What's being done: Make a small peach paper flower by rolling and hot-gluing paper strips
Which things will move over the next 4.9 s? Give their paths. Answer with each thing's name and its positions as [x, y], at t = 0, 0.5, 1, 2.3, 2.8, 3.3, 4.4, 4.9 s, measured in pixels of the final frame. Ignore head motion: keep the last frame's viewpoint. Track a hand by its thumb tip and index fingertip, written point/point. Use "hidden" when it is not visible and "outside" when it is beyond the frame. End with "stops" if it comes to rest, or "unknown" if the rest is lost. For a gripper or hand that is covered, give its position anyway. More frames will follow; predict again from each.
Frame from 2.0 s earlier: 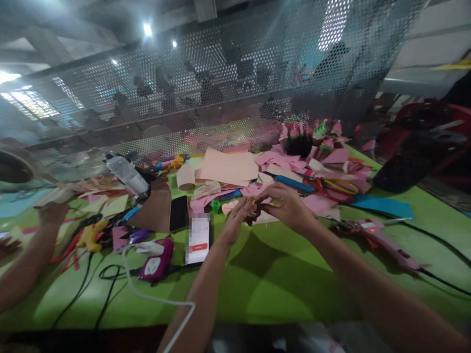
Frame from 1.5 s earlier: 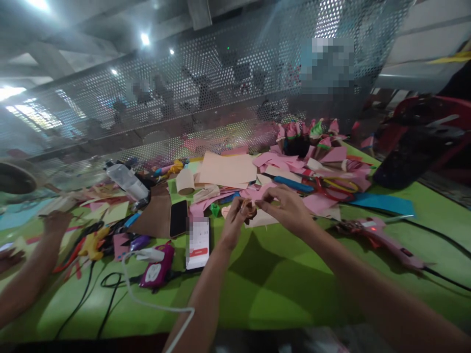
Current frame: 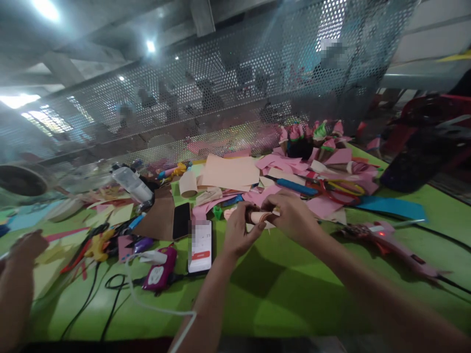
roll of peach paper petals: [259, 218] [261, 219] [266, 222] [267, 222] [267, 223] [258, 215] stops
left hand: [265, 220]/[257, 211] [267, 222]/[259, 214] [271, 226]/[262, 217] [258, 213]/[263, 212] [258, 213]/[262, 219] [246, 207]/[253, 206] [247, 206]/[256, 208] [246, 205]/[257, 207]
right hand: [264, 213]/[263, 212] [264, 212]/[260, 216] [266, 212]/[259, 212] [265, 213]/[267, 216] [263, 213]/[266, 219] [265, 207]/[251, 206] [257, 223]/[246, 213] [256, 228]/[253, 213]

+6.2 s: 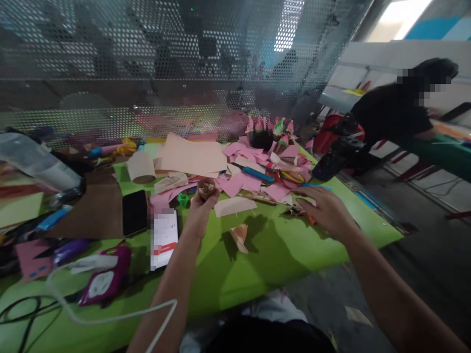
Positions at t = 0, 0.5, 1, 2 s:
pink hot glue gun: [305, 211] [313, 215] [314, 215] [260, 170]
small brown paper cone: [206, 189] [233, 199] [227, 198] [218, 195]
left hand: [222, 192]/[215, 189] [246, 203]/[241, 199] [241, 202]/[235, 195] [233, 198]/[226, 193]
right hand: [296, 199]/[288, 193] [304, 208]/[305, 205] [318, 223]/[319, 221] [259, 182]/[254, 183]

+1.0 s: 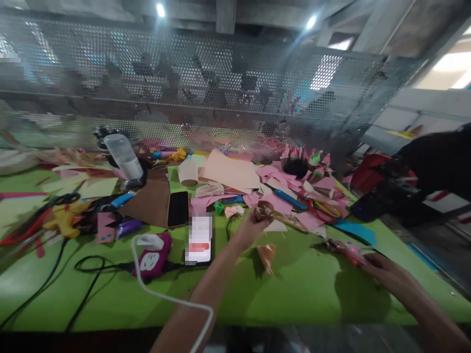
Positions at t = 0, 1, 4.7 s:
pink hot glue gun: [353, 255] [302, 191] [295, 204]
small brown paper cone: [263, 212] [255, 207] [252, 207]
left hand: [278, 218]/[271, 211] [270, 213]/[262, 208] [252, 214]/[249, 211]
right hand: [358, 265]/[360, 263] [300, 203]/[293, 204] [289, 214]/[286, 217]

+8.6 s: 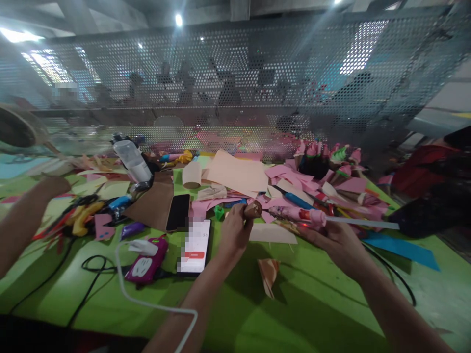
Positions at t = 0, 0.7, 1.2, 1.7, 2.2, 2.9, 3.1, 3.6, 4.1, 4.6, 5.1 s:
pink hot glue gun: [302, 216] [381, 271] [377, 274] stops
small brown paper cone: [252, 211] [249, 204] [250, 209] [260, 216] [255, 217] [252, 213] [259, 217] [265, 229] [262, 229] [266, 231] [275, 239]
roll of peach paper petals: [269, 275] [269, 275] [269, 275] [275, 243] [271, 229] [279, 226] [278, 229] [291, 241] [277, 244] [291, 257] [289, 275]
single peach paper petal: hidden hidden hidden hidden hidden hidden hidden hidden hidden [287, 244] [301, 249]
left hand: [248, 220]/[249, 210] [263, 213]/[254, 203] [268, 219]/[257, 218] [275, 228]/[266, 229] [273, 232]/[266, 227] [264, 226]/[261, 217] [260, 229]/[259, 220] [263, 242]/[255, 238] [276, 236]/[273, 233] [277, 237]/[278, 236] [285, 247]/[291, 244]
right hand: [297, 228]/[298, 231] [379, 275]/[386, 290] [281, 268]/[283, 257] [287, 239]/[278, 237] [278, 221]/[275, 218] [288, 219]/[289, 214] [289, 221]/[287, 214] [288, 224]/[280, 218] [277, 230]/[279, 222] [296, 244]/[297, 251] [312, 250]/[307, 250]

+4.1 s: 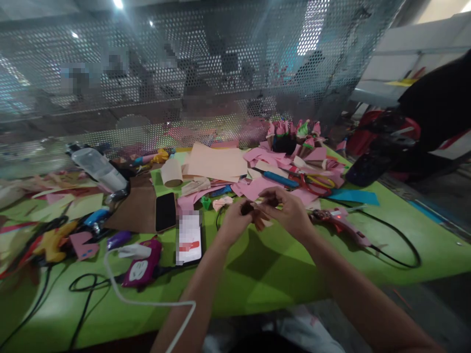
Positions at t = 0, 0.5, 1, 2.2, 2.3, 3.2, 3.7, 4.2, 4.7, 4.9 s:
pink hot glue gun: [341, 220] [341, 220] [341, 220] [350, 209] [340, 209] [307, 221] [310, 221] [309, 222] [310, 222] [312, 223]
small brown paper cone: [247, 209] [250, 210] [260, 215] [258, 216] [260, 217] [259, 216] [259, 216] [258, 215] stops
roll of peach paper petals: [261, 217] [275, 225] [275, 240] stops
single peach paper petal: hidden [270, 216] [281, 217] [279, 219] [278, 220] [274, 222] stops
left hand: [260, 211]/[257, 210] [261, 212]/[261, 212] [268, 218]/[273, 215] [271, 215]/[271, 220] [271, 216]/[270, 221] [265, 219]/[262, 226] [264, 220]/[261, 226] [265, 217]/[260, 225] stops
right hand: [259, 205]/[259, 199] [277, 214]/[279, 219] [290, 215]/[286, 217] [342, 227]/[339, 217] [335, 226]/[332, 219] [297, 231]/[289, 224] [298, 230]/[292, 226] [299, 231]/[291, 220] [301, 232]/[296, 229] [303, 233]/[296, 229]

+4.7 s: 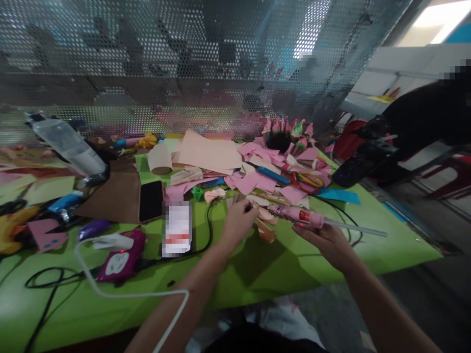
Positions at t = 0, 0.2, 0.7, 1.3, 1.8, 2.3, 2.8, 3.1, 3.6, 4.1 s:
pink hot glue gun: [302, 217] [304, 218] [305, 219] [309, 220] [312, 219] [307, 218] [304, 216] [299, 215] [310, 218] [319, 217]
single peach paper petal: [266, 215] [266, 214] [263, 212] [263, 209] [262, 207] [263, 208] [265, 214] [267, 218] [263, 209] [262, 206]
right hand: [292, 226]/[286, 223] [294, 227]/[286, 223] [295, 227]/[287, 223] [300, 228]/[292, 228] [302, 227]/[295, 227] [297, 228]/[287, 224] [292, 225]/[280, 213] [288, 224]/[277, 213] [299, 226]/[287, 219] [306, 227]/[293, 220]

